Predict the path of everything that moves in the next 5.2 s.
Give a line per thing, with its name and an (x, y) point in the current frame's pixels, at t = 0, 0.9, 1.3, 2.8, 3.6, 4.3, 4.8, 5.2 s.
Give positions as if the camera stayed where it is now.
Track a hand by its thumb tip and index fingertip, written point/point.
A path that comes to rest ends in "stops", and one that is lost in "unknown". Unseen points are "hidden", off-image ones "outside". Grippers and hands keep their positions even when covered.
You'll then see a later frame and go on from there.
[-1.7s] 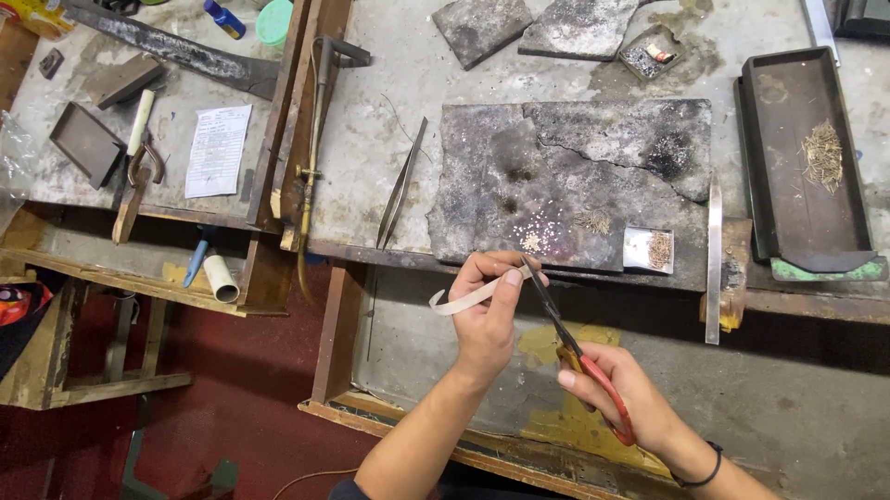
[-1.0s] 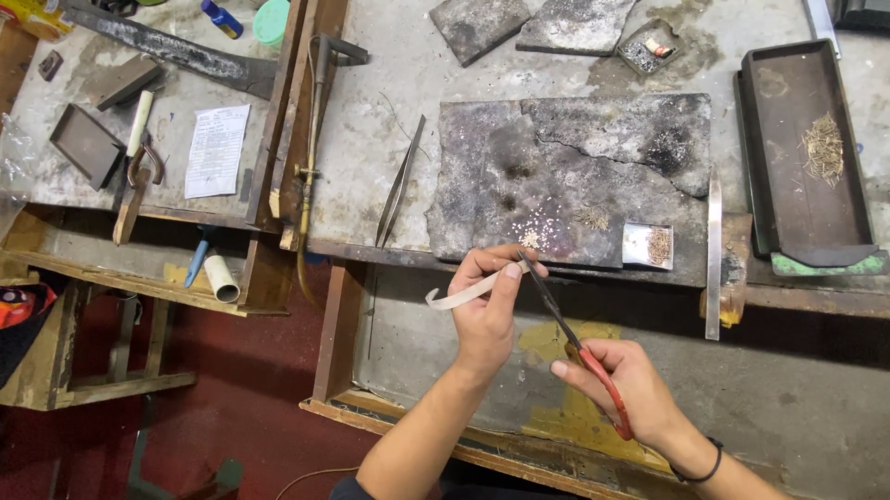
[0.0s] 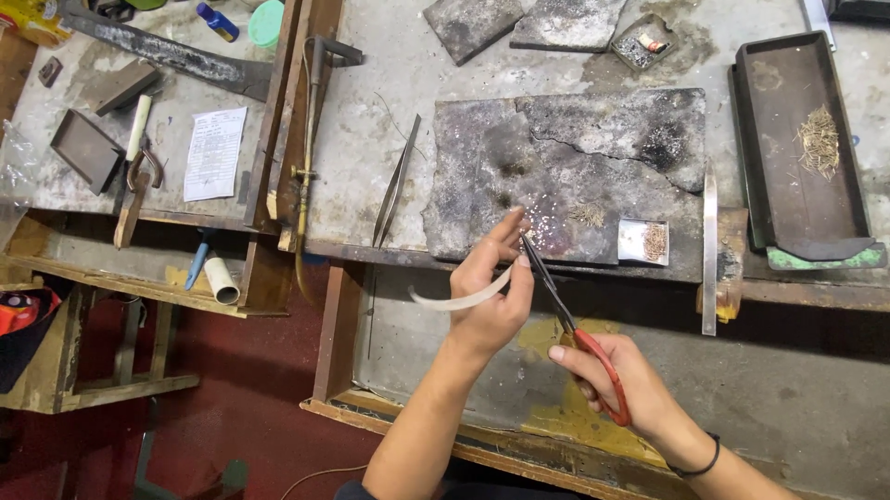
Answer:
thin curved silver metal strip: (467, 300) (465, 307) (467, 280) (466, 283) (472, 291) (473, 295) (467, 288) (471, 285)
left hand: (523, 257)/(522, 262) (522, 261)/(521, 264) (505, 258)/(505, 265) (513, 254)/(511, 265) (529, 252)/(525, 263) (527, 254)/(527, 265) (518, 253)/(516, 257) (513, 261)/(510, 269)
right hand: (550, 350)/(593, 377) (556, 345)/(594, 377) (550, 362)/(575, 377) (549, 354)/(590, 378) (552, 338)/(587, 370) (556, 345)/(590, 381) (558, 345)/(592, 373) (544, 365)/(566, 379)

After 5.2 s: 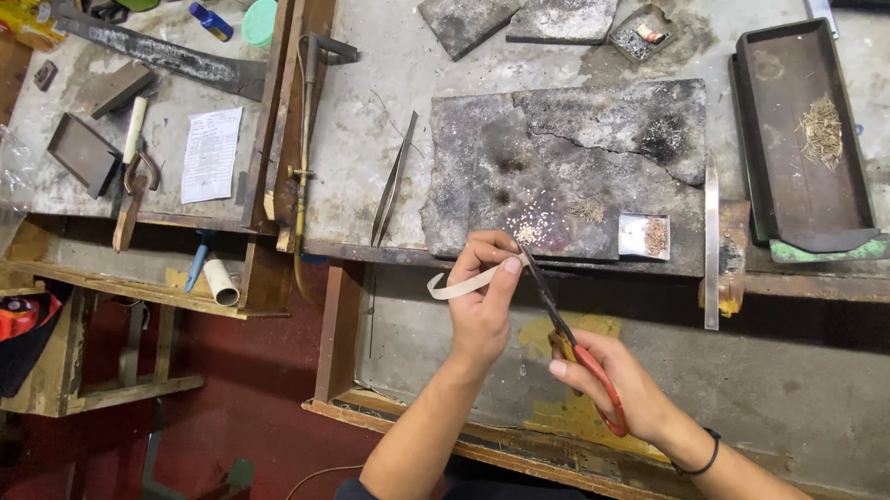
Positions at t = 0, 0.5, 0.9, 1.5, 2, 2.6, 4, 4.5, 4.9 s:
red-handled metal shears: (570, 340) (572, 339) (570, 336) (571, 335) (574, 317) (575, 321) (570, 347) (568, 348) (574, 338)
thin curved silver metal strip: (470, 285) (469, 283) (467, 285) (469, 282) (469, 276) (468, 291) (465, 303) (465, 296) (470, 287)
left hand: (513, 260)/(510, 267) (515, 257)/(511, 265) (515, 255)/(508, 267) (516, 253)/(510, 265) (526, 244)/(524, 255) (525, 248)/(523, 258) (498, 278)/(504, 285) (501, 278)/(503, 277) (507, 268)/(504, 268)
right hand: (546, 363)/(568, 377) (548, 362)/(574, 381) (546, 361)/(582, 376) (548, 354)/(594, 376) (548, 337)/(591, 363) (553, 340)/(587, 370) (546, 375)/(566, 379) (546, 370)/(594, 383) (552, 365)/(582, 374)

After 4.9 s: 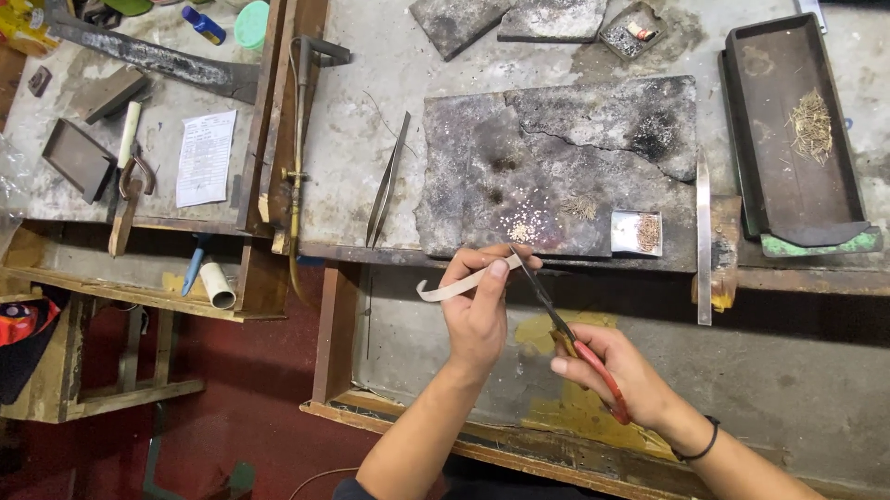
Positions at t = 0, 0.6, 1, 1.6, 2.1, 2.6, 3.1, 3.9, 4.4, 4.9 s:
red-handled metal shears: (569, 335) (565, 334) (567, 330) (561, 316) (560, 319) (563, 321) (569, 321) (572, 315) (577, 321) (566, 335)
thin curved silver metal strip: (464, 285) (461, 283) (465, 278) (460, 266) (458, 278) (463, 297) (462, 296) (457, 302) (455, 300) (456, 267)
left hand: (500, 265)/(497, 266) (500, 263)/(499, 266) (502, 259)/(501, 262) (499, 241)/(498, 250) (511, 244)/(512, 254) (520, 248)/(519, 260) (517, 249)/(517, 257) (509, 254)/(513, 260) (515, 253)/(509, 264) (487, 249)/(489, 254)
right hand: (547, 362)/(578, 371) (544, 359)/(577, 372) (542, 352)/(583, 368) (539, 335)/(581, 362) (539, 338)/(577, 365) (543, 342)/(581, 369) (547, 338)/(580, 371) (550, 335)/(583, 363) (557, 339)/(573, 375) (545, 356)/(571, 367)

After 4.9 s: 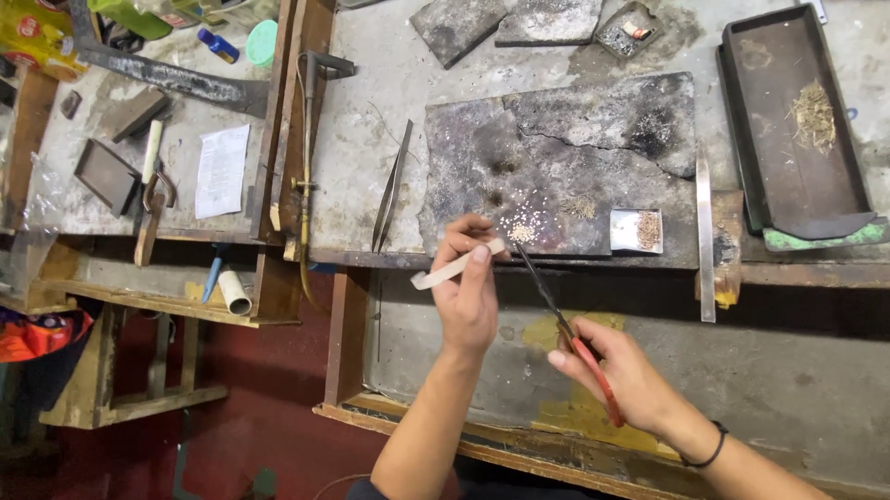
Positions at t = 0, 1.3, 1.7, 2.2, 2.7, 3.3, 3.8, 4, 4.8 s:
red-handled metal shears: (569, 333) (559, 328) (562, 327) (559, 324) (560, 326) (560, 320) (562, 316) stops
thin curved silver metal strip: (453, 268) (453, 273) (455, 269) (458, 269) (454, 270) (451, 265) (456, 266) (451, 279) (452, 289)
left hand: (483, 249)/(485, 254) (491, 252)/(489, 258) (491, 251)/(488, 254) (492, 254)/(488, 257) (490, 253)/(488, 256) (488, 241)/(484, 250) (512, 239)/(509, 255) (514, 244)/(512, 254) (518, 253)/(507, 268)
right hand: (547, 355)/(575, 366) (542, 350)/(570, 365) (541, 349)/(581, 361) (543, 347)/(558, 362) (541, 349)/(566, 363) (540, 343)/(588, 357) (542, 333)/(577, 361) (544, 333)/(574, 363) (555, 332)/(565, 378)

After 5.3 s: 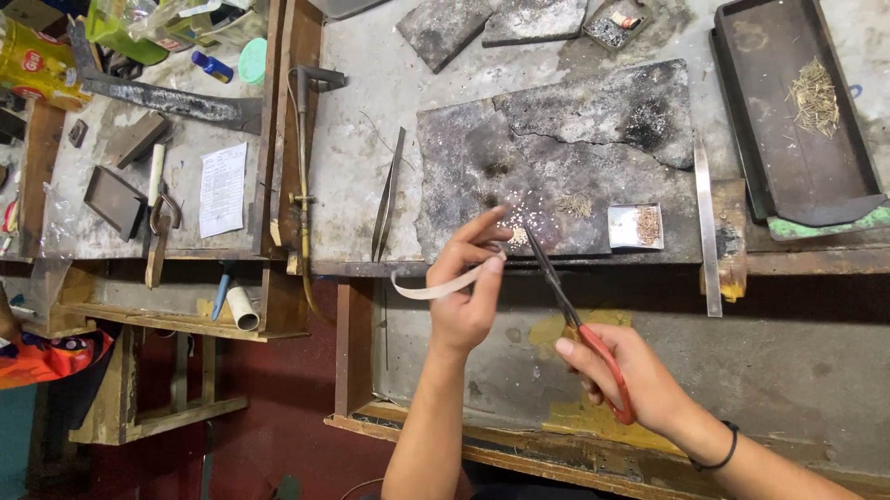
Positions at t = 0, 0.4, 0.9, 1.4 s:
red-handled metal shears: (577, 325) (573, 324) (564, 339) (558, 342)
left hand: (498, 256)/(499, 265) (483, 257)/(487, 265) (483, 261)/(484, 268) (486, 270)/(487, 273)
right hand: (556, 344)/(585, 374) (553, 342)/(591, 368) (541, 363)/(567, 372) (542, 364)/(561, 379)

